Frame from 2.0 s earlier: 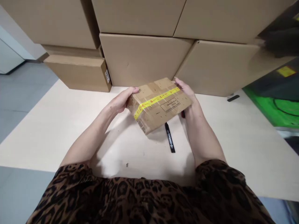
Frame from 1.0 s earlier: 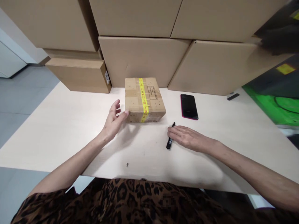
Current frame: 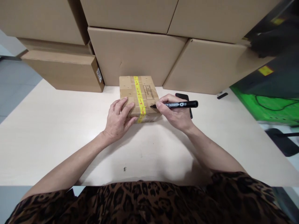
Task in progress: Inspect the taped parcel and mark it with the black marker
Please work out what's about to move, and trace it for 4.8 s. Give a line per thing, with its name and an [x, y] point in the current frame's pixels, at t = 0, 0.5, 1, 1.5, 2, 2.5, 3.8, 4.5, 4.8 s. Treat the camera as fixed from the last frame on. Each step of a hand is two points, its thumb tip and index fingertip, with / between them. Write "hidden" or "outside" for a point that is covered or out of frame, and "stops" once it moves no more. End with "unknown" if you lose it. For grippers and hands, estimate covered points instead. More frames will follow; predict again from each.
black marker: [175, 105] [166, 142] [156, 144] stops
smartphone with red case: [184, 101] [184, 101] [184, 104] [182, 104] [160, 97] [148, 97] [163, 96] [179, 100] [178, 101]
left hand: [135, 118]/[133, 104] [135, 119]/[133, 103] [135, 119]/[132, 103] [135, 123]/[132, 105] [145, 113]/[147, 100] [139, 117]/[138, 100] [141, 124]/[141, 102] [138, 120]/[139, 102] [127, 108]/[124, 91]
right hand: [155, 101]/[158, 109] [163, 135]/[156, 136] [175, 107]/[190, 99] [175, 103]/[184, 105] [164, 102]/[166, 89] [148, 108]/[153, 93] [169, 103]/[170, 96] [178, 100]/[186, 104] [180, 104]/[186, 107]

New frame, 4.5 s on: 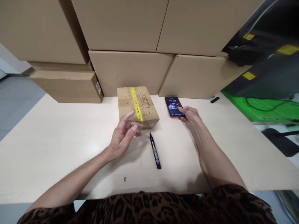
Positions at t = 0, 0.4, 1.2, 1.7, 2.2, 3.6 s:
small cardboard parcel with yellow tape: [138, 107] [138, 107] [138, 100] [146, 98] [145, 106] [145, 108]
left hand: [136, 128]/[135, 111] [124, 117]/[122, 102] unknown
right hand: [174, 106]/[182, 110] [176, 110]/[182, 113] [157, 99]/[147, 96] [157, 104]/[153, 96] [158, 99]/[150, 103] [157, 99]/[147, 101]

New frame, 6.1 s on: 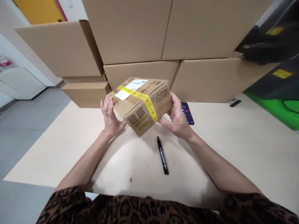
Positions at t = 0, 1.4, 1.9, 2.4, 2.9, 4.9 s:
small cardboard parcel with yellow tape: [140, 104] [147, 105] [142, 104] [146, 102] [147, 104] [150, 106]
right hand: [155, 121]/[165, 92] [160, 118]/[177, 89] [153, 124]/[174, 90] [156, 124]/[178, 87] [158, 121]/[179, 91] [169, 103]/[171, 97]

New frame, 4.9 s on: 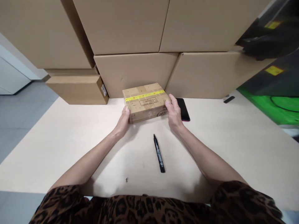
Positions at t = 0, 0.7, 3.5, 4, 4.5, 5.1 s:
small cardboard parcel with yellow tape: [146, 103] [143, 100] [145, 104] [148, 106] [147, 98] [141, 97]
right hand: [166, 100]/[168, 94] [141, 127]/[140, 109] [176, 97]/[174, 81] [176, 86]/[161, 92] [167, 97]/[165, 86] [148, 123]/[166, 85]

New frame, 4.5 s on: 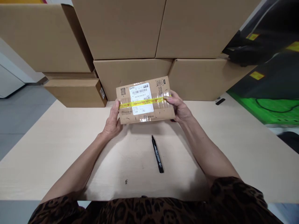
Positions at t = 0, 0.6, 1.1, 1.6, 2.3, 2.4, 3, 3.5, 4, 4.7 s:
small cardboard parcel with yellow tape: [145, 100] [140, 99] [137, 108] [136, 107] [135, 105] [135, 105] [134, 108] stops
black marker: [157, 154] [157, 154] [157, 154] [157, 154] [157, 154] [157, 154] [157, 154] [159, 154] [162, 143] [162, 141]
left hand: [125, 119]/[120, 102] [126, 118]/[122, 104] [116, 105]/[124, 109] unknown
right hand: [164, 99]/[162, 90] [146, 124]/[163, 88] [146, 126]/[136, 115] [145, 123]/[143, 103] [158, 100]/[151, 100] [155, 102]/[150, 103] [164, 123]/[159, 120] [156, 147]/[157, 152] [153, 139]/[149, 137] [160, 137]/[153, 136]

